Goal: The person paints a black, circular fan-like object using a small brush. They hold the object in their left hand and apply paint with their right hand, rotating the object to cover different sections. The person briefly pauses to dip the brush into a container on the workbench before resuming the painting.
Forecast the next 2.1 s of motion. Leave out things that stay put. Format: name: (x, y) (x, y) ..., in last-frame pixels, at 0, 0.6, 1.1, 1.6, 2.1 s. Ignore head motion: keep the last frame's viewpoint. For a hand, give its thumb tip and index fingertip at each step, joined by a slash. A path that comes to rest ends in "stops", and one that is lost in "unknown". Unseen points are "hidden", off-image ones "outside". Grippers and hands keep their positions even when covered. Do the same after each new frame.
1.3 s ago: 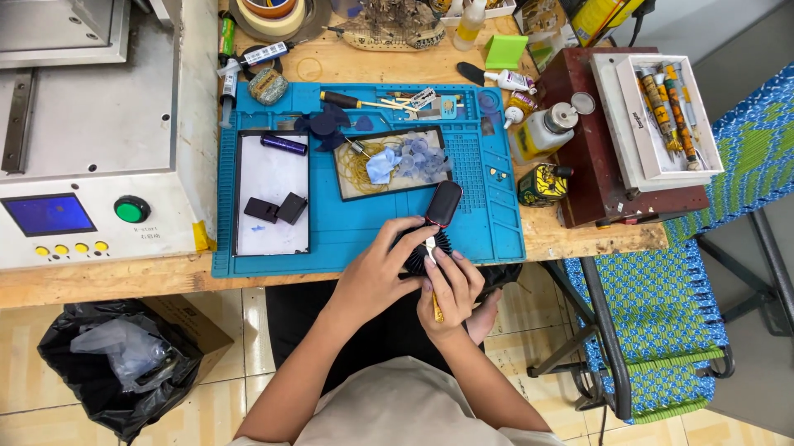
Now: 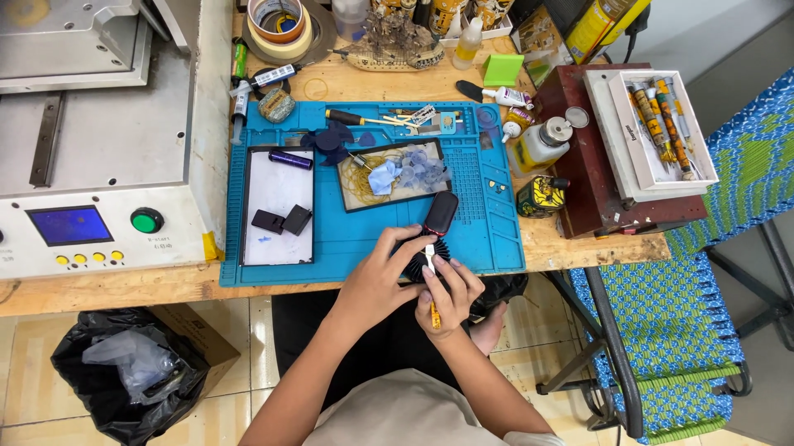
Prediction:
small yellow-handled brush tool: (433, 287) (452, 305) (453, 304) (438, 298) (422, 282)
left hand: (428, 287)/(432, 240) (434, 289)/(432, 240) (434, 289)/(436, 245) (429, 285)/(442, 235) (421, 279)/(428, 224)
right hand: (424, 295)/(423, 270) (441, 291)/(427, 266) (438, 288)/(425, 267) (433, 297)/(428, 269) (399, 311)/(431, 265)

